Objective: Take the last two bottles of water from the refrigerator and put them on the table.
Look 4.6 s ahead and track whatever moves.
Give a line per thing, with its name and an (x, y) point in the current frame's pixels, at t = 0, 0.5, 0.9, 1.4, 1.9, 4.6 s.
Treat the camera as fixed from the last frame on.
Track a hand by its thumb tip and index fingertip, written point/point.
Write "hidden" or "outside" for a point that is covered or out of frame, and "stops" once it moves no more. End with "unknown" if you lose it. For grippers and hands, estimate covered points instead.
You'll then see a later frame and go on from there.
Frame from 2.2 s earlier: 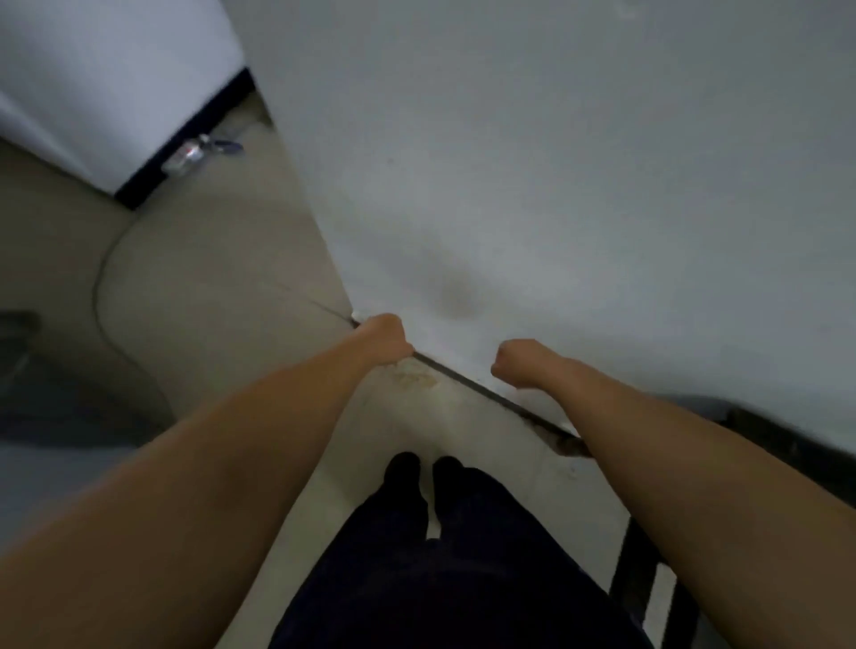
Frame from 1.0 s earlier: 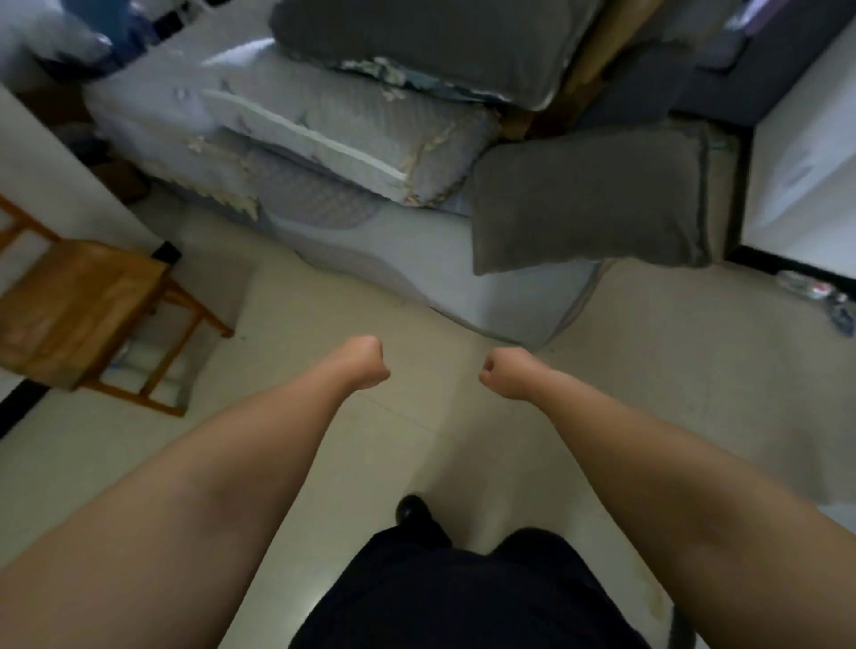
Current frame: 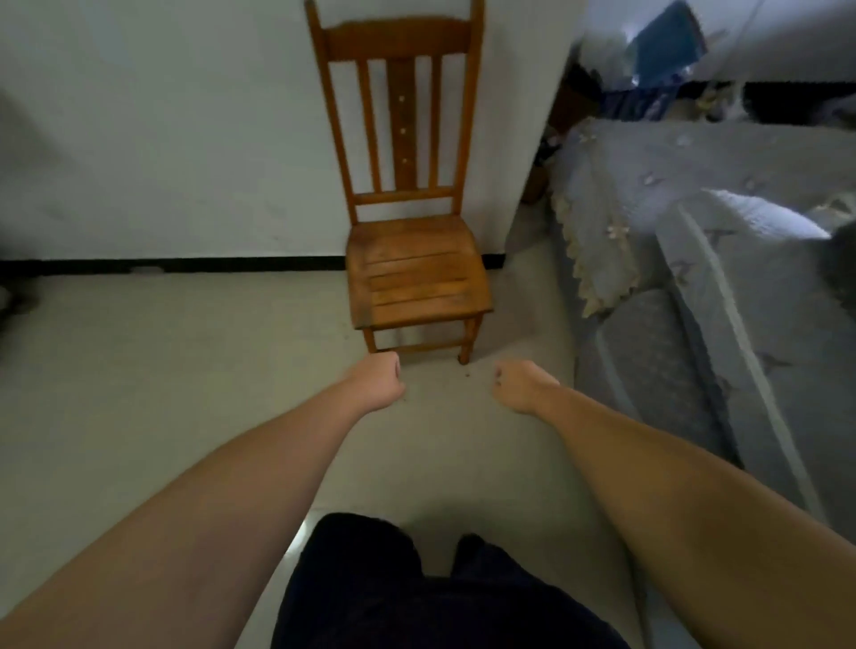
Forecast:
left hand: (398, 381)/(398, 381) (174, 293)/(173, 294) (79, 269)/(82, 274) outside outside outside
right hand: (492, 379)/(498, 378) (273, 272)/(285, 274) (169, 225)/(181, 224) (17, 183)/(31, 192) outside outside

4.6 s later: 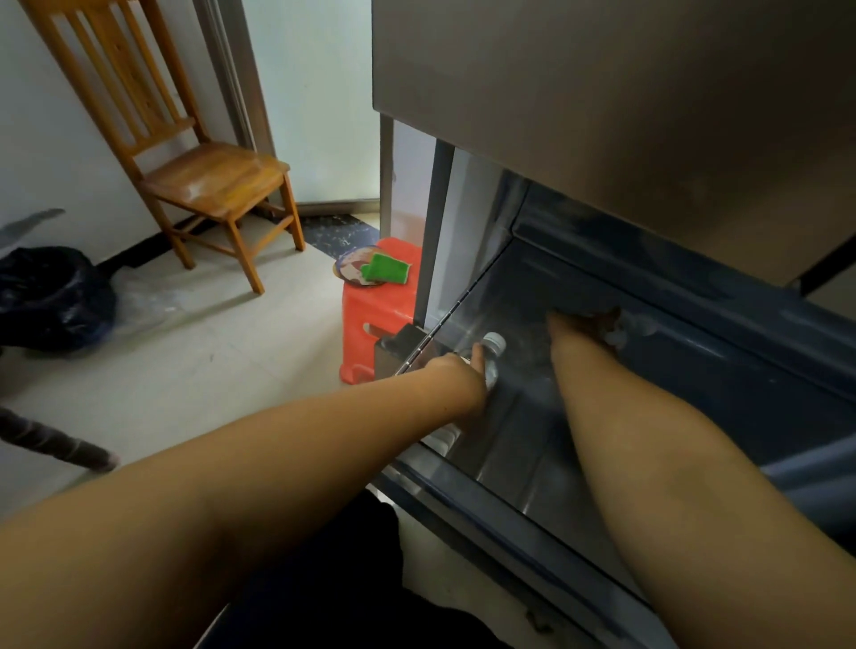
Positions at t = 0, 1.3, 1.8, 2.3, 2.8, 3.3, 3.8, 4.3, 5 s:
clear water bottle with red and white label: (479, 375) (578, 402) (766, 547) outside outside hidden hidden hidden hidden
clear water bottle with red and white label: (618, 329) (715, 489) outside hidden hidden hidden hidden hidden hidden
left hand: (463, 410)/(477, 337) (627, 389)/(594, 390) outside/(836, 565) outside outside unknown
right hand: (539, 308)/(546, 324) (677, 405)/(657, 416) outside outside outside unknown

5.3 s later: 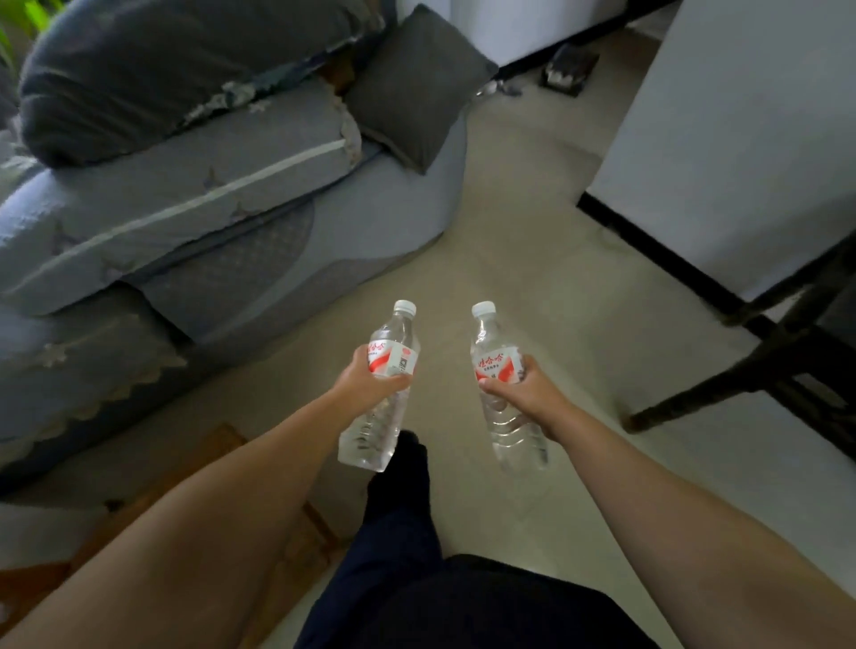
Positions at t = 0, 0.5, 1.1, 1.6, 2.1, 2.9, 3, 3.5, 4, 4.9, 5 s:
clear water bottle with red and white label: (380, 388) (436, 230) (596, 155) (699, 130) (798, 97) outside outside outside outside outside outside
clear water bottle with red and white label: (506, 388) (532, 274) (674, 200) (764, 184) (849, 136) outside outside outside outside stops
left hand: (408, 377)/(379, 352) (464, 225)/(448, 223) (618, 162)/(605, 153) (718, 142)/(713, 135) (815, 110)/(813, 107) outside outside outside outside (848, 97)/(832, 102) (818, 88)/(802, 95)
right hand: (476, 382)/(498, 364) (515, 254)/(532, 258) (662, 187)/(669, 193) (758, 167)/(763, 178) (843, 127)/(851, 139) outside outside outside outside outside (854, 115)/(850, 131)

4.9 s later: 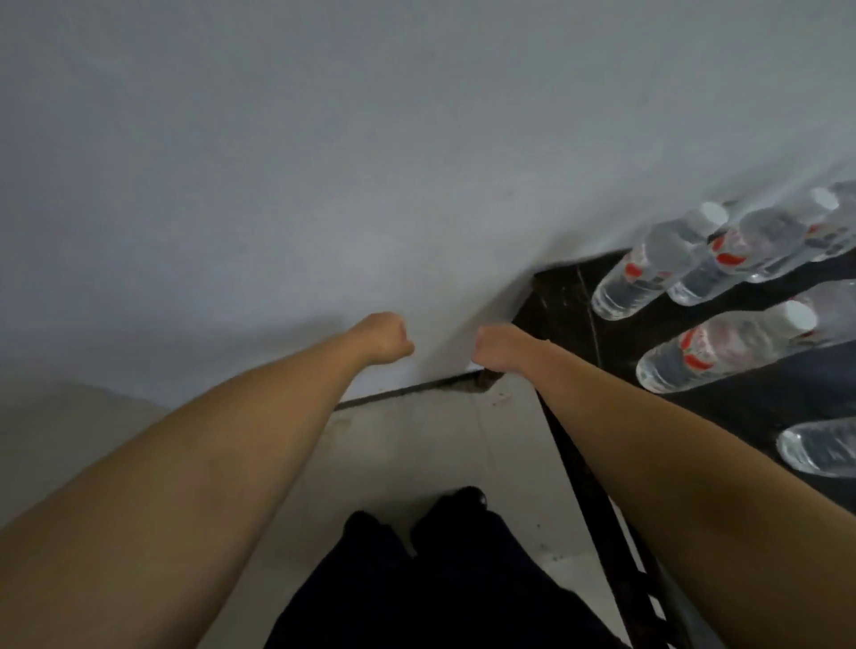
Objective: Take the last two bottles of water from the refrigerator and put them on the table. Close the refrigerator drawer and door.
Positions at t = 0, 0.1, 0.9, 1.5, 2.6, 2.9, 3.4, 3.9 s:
left hand: (408, 347)/(395, 353) (365, 362)/(353, 365) outside outside unknown
right hand: (473, 344)/(479, 346) (438, 356)/(450, 362) (178, 528)/(194, 507) outside unknown

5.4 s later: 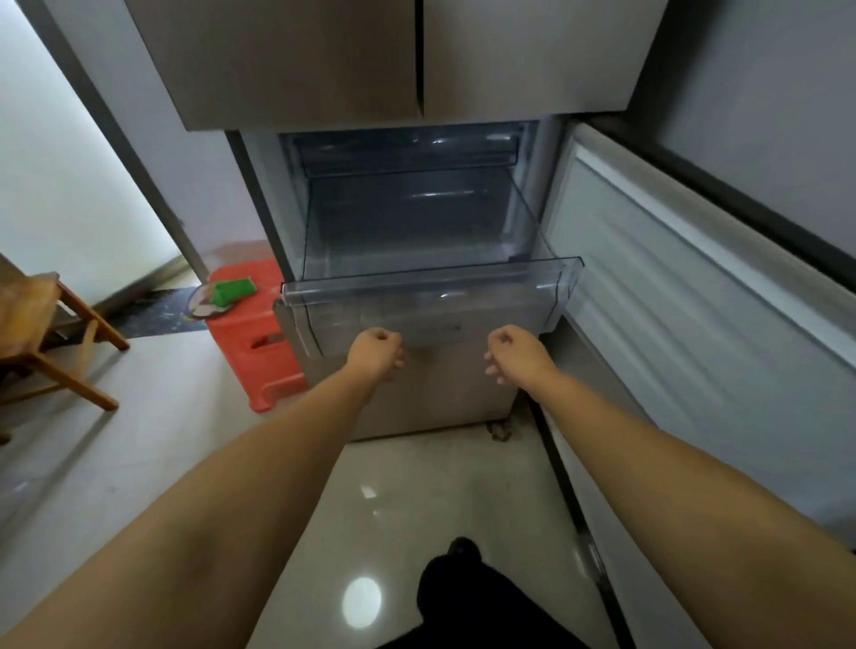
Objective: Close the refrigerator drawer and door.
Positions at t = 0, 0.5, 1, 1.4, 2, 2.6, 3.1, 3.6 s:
clear plastic refrigerator drawer: (425, 261) (435, 250) (422, 221) (415, 203) (389, 204) stops
refrigerator door with white inner lining: (702, 308) (702, 308) (702, 308) (702, 308) (702, 308) (704, 384) (563, 374) (454, 265)
left hand: (393, 338)/(402, 344) (401, 301)/(398, 309) (399, 276)/(391, 233) (382, 252)/(389, 212) (504, 209)/(507, 185) (721, 217)/(719, 189) (551, 279)/(562, 264) (338, 263)/(356, 209)
right hand: (491, 337)/(486, 343) (507, 285)/(496, 293) (474, 259)/(468, 224) (465, 244)/(451, 201) (522, 207)/(518, 202) (821, 255)/(799, 278) (598, 290)/(587, 273) (444, 261)/(432, 200)

